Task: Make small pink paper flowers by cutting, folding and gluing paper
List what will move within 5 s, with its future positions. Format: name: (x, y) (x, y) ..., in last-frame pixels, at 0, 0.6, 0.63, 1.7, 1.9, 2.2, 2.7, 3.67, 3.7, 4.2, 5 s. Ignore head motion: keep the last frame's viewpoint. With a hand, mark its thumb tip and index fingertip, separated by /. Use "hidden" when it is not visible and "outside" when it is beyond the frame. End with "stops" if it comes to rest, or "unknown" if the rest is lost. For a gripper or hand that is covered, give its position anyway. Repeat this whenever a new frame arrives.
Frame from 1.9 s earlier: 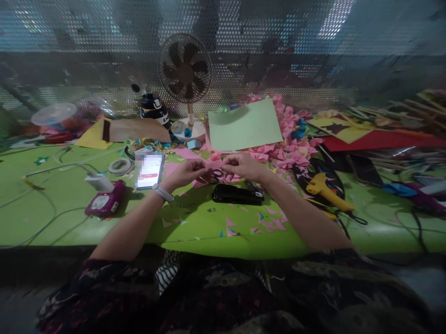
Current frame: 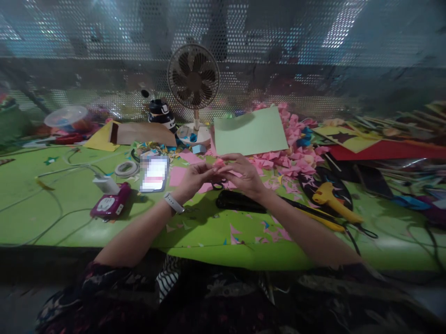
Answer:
small pink paper piece: (218, 168) (222, 171) (222, 171) (221, 171) (222, 171) (222, 175) (222, 175) (222, 177) (223, 177) (223, 165) (208, 159)
left hand: (220, 169)/(219, 172) (224, 172)/(227, 172) (223, 172)/(226, 172) (222, 172)/(225, 175) (222, 172)/(222, 176) (221, 176)/(221, 180) (221, 175)/(223, 180) (226, 180)/(224, 187) (226, 180)/(224, 187) (219, 167)/(216, 171) (211, 159)/(209, 162)
right hand: (221, 174)/(217, 175) (221, 166)/(226, 169) (221, 166)/(226, 169) (220, 169)/(224, 173) (222, 164)/(228, 167) (219, 169)/(229, 178) (220, 168)/(228, 175) (222, 165)/(229, 176) (223, 163)/(229, 176) (225, 163)/(230, 171) (221, 184)/(222, 179)

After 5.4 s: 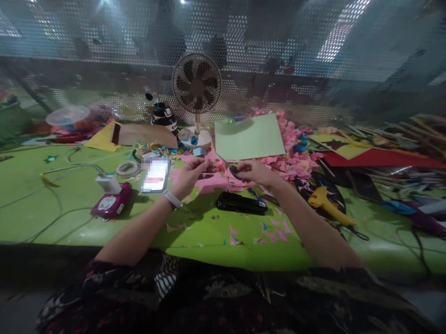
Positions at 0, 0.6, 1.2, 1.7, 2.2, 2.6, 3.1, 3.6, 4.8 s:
black-handled scissors: (231, 169) (232, 176) (232, 177) (233, 176) (232, 177) (233, 176) (233, 176) (235, 175) (237, 186)
small pink paper piece: (212, 161) (216, 166) stops
right hand: (233, 176)/(237, 173) (224, 185)/(231, 184) (226, 186)/(232, 185) (226, 184)/(234, 184) (226, 185)/(234, 185) (226, 183)/(235, 185) (225, 182)/(237, 186) (228, 180)/(238, 184) (238, 195)/(240, 190)

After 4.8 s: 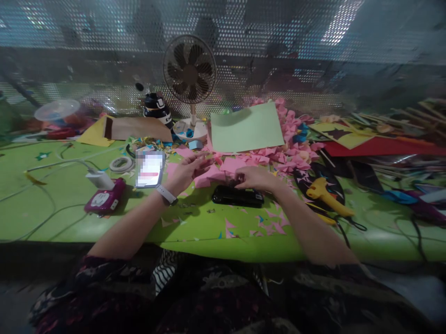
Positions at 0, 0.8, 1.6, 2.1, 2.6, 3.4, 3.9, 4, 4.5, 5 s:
pink paper rectangle: hidden (233, 168) (216, 171) (220, 170) (221, 172) (221, 170) (219, 171) stops
left hand: (206, 157)/(208, 154) (214, 172)/(212, 167) (213, 162)/(214, 163) (219, 170)/(226, 166) (224, 180)/(228, 165) (223, 177)/(226, 156) (224, 177)/(227, 157) (224, 177)/(227, 161) (223, 174)/(219, 177) (224, 180)/(222, 179)
right hand: (235, 188)/(237, 183) (238, 165)/(237, 171) (224, 177)/(219, 177) (220, 173)/(226, 175) (220, 171)/(227, 173) (221, 170)/(226, 168) (222, 168)/(228, 172) (223, 167)/(228, 172) (220, 172)/(224, 176) (221, 176)/(225, 179)

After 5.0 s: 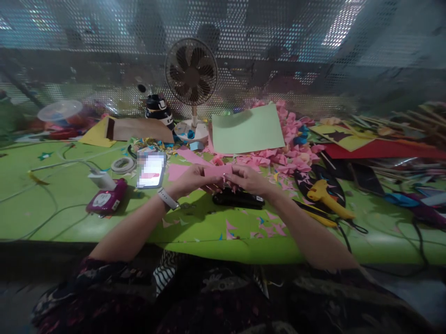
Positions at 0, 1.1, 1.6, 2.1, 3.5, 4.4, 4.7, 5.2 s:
left hand: (225, 181)/(222, 180) (218, 176)/(215, 181) (213, 173)/(212, 176) (215, 160)/(213, 165) (226, 176)/(224, 175) stops
right hand: (222, 177)/(226, 180) (232, 170)/(234, 176) (228, 173)/(235, 175) (222, 175)/(224, 181) (226, 168)/(229, 172) (224, 169)/(229, 174) (224, 170)/(229, 174) (229, 164)/(236, 167)

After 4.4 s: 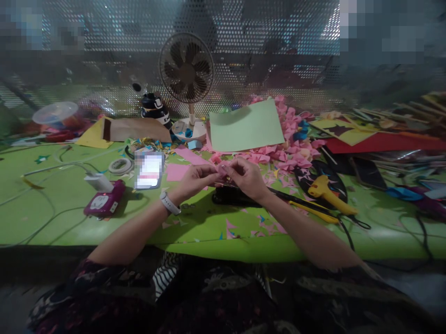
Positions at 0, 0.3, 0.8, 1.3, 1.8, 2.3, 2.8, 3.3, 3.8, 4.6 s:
black-handled scissors: hidden hidden hidden hidden hidden (235, 183) (231, 181) (233, 171) (234, 157) (226, 167)
pink paper rectangle: (222, 170) (221, 171) (223, 168) (221, 173) (221, 173) (215, 160) (204, 153) (202, 151) (204, 152) (205, 154)
left hand: (224, 176)/(225, 176) (225, 174)/(225, 177) (222, 173)/(223, 176) (227, 180)/(223, 184) (228, 181)/(223, 185) (217, 164)/(213, 169) (207, 156)/(205, 160) (204, 154)/(204, 158) (207, 156)/(204, 160) (211, 156)/(208, 162)
right hand: (222, 167)/(228, 173) (222, 168)/(228, 173) (227, 162)/(234, 165) (223, 170)/(232, 179) (222, 171)/(232, 181) (236, 155)/(242, 164) (242, 188)/(240, 185) (244, 176)/(243, 174) (235, 167)/(236, 166) (225, 177)/(228, 174)

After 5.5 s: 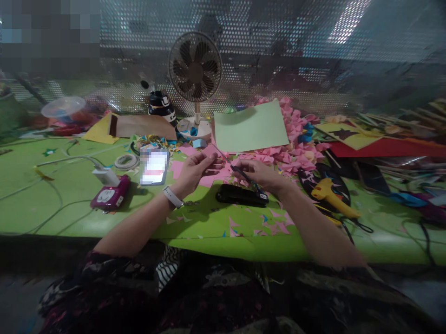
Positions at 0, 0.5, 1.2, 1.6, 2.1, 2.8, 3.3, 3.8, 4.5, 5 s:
left hand: (219, 154)/(215, 159) (218, 154)/(214, 160) (218, 154)/(215, 159) (215, 151)/(211, 156) (214, 152)/(210, 156) (213, 152)/(210, 156) (217, 155)/(214, 159) (215, 155)/(214, 159) (214, 155)/(211, 159) (209, 153)/(211, 155)
right hand: (229, 177)/(233, 175) (229, 175)/(235, 174) (229, 174)/(236, 175) (229, 174)/(237, 177) (228, 174)/(234, 177) (229, 174)/(234, 178) (227, 175)/(235, 175) (226, 171)/(237, 177) (227, 173)/(235, 178) (241, 167)/(247, 170)

